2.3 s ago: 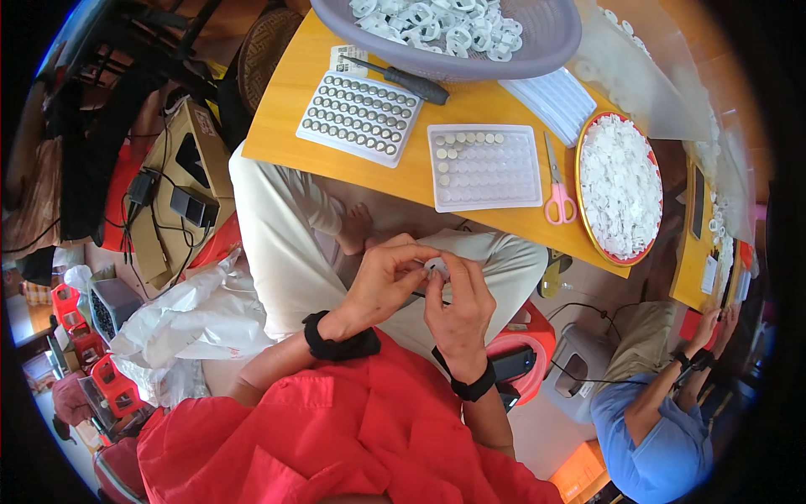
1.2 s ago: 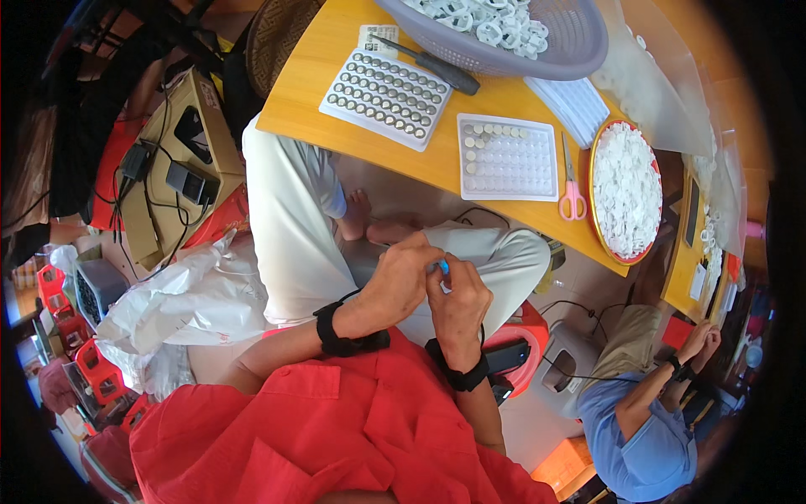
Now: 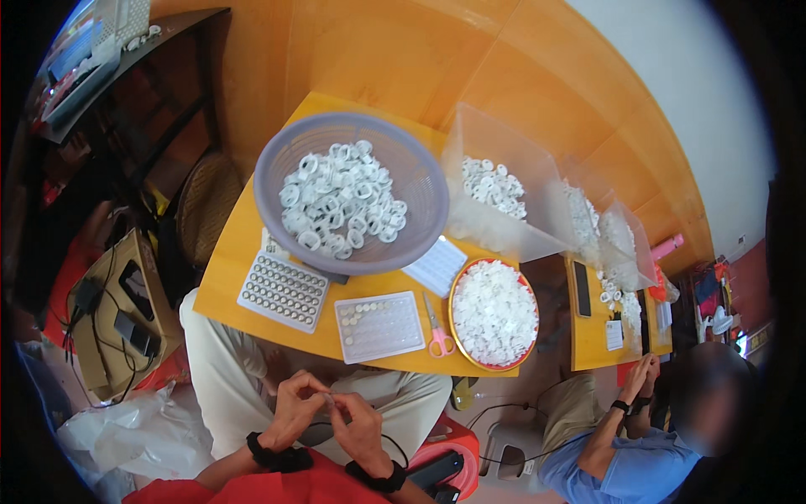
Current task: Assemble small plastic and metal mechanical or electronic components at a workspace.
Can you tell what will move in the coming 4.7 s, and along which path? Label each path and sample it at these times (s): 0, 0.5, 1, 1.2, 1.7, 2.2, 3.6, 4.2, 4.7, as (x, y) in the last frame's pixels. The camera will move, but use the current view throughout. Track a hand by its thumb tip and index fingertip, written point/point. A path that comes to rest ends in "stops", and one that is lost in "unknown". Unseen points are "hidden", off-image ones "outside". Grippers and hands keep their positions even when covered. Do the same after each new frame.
round white plastic light module: (327, 398) (513, 277) hidden hidden hidden hidden hidden hidden hidden
white plastic ring housing: hidden hidden hidden hidden (369, 227) (344, 370) (323, 387) (331, 392) (334, 393)
left hand: (327, 396)/(328, 395) (340, 404)/(345, 390) (331, 400)/(337, 391) (328, 400)/(335, 392) (324, 398)/(331, 392) (317, 381)/(337, 366) (309, 381)/(328, 372) (323, 388)/(334, 380) (322, 387)/(338, 382)
right hand: (330, 403)/(333, 398) (520, 285)/(520, 275) (385, 231)/(378, 218) (364, 235)/(351, 226) (374, 219)/(375, 220) (357, 358)/(353, 354) (334, 398)/(332, 386) (335, 398)/(332, 380) (369, 348)/(371, 339)

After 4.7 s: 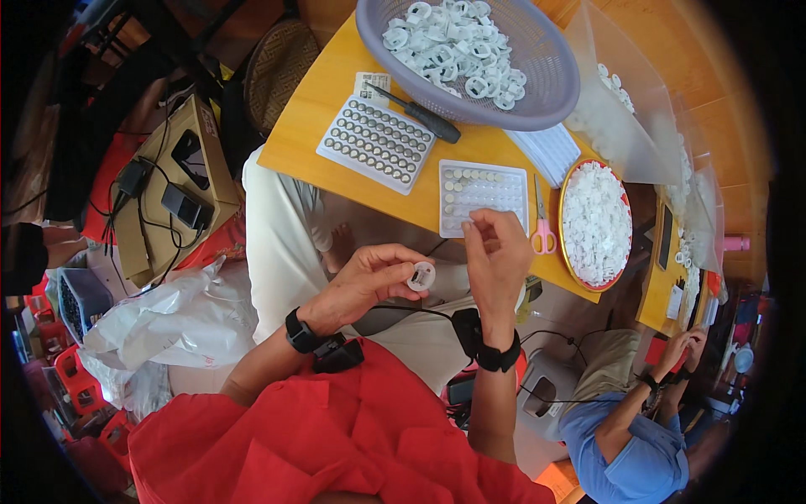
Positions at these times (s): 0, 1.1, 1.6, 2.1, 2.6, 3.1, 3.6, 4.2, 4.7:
left hand: (409, 267)/(427, 264) (406, 264)/(422, 254) (413, 270)/(426, 261) (402, 257)/(421, 257) (402, 258)/(420, 255) (395, 257)/(416, 254) unknown
right hand: (471, 227)/(477, 217) (428, 279)/(431, 269) (424, 284)/(426, 272) (423, 298)/(425, 273) (425, 297)/(423, 271) (458, 199)/(462, 193) (458, 231)/(459, 225) (425, 271)/(424, 261) (421, 273)/(422, 268)

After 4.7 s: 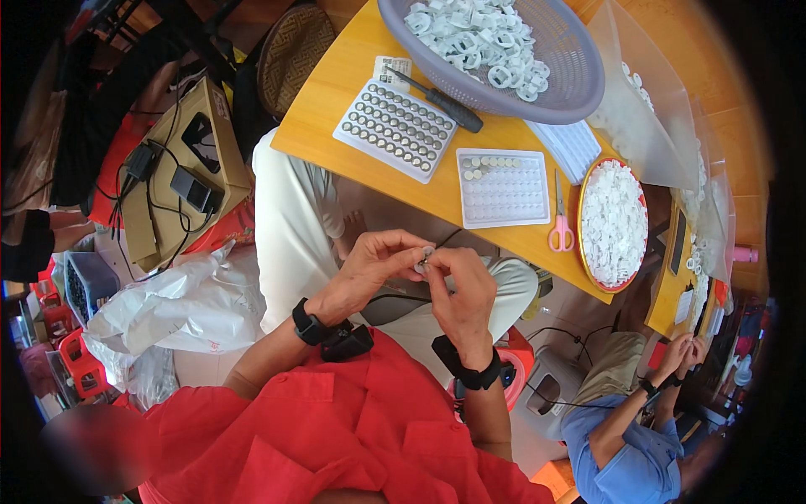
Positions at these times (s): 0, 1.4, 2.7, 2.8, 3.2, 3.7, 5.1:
white plastic ring housing: (424, 260) (437, 272) (418, 280) (421, 281) (429, 282) (432, 284) (447, 276)
left hand: (420, 250)/(433, 247) (428, 264)/(440, 259) (416, 270)/(426, 266) (417, 271)/(427, 265) (419, 266)/(432, 263) (427, 272)/(434, 272) (441, 268)/(455, 266)
right hand: (435, 265)/(437, 260) (436, 278)/(444, 255) (412, 290)/(431, 275) (414, 291)/(429, 276) (421, 297)/(435, 279) (596, 276)/(604, 270) (455, 288)/(458, 278)

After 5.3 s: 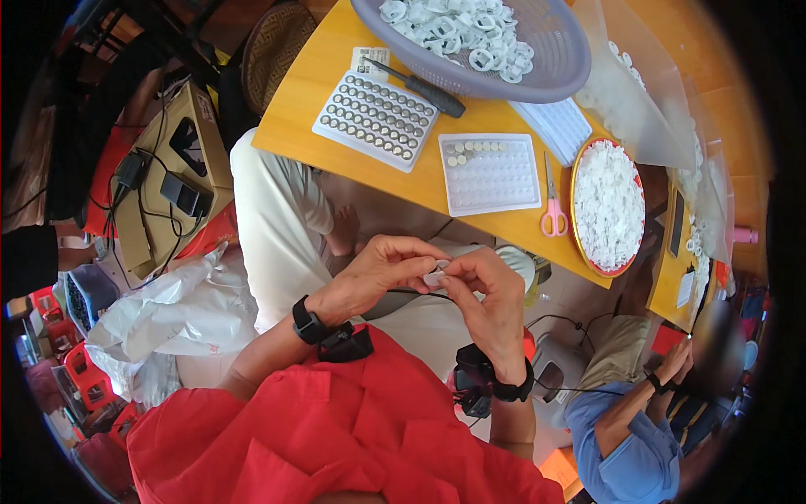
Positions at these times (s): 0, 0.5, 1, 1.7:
left hand: (430, 260)/(445, 259) (435, 268)/(447, 263) (439, 269)/(450, 262) (438, 275)/(450, 262)

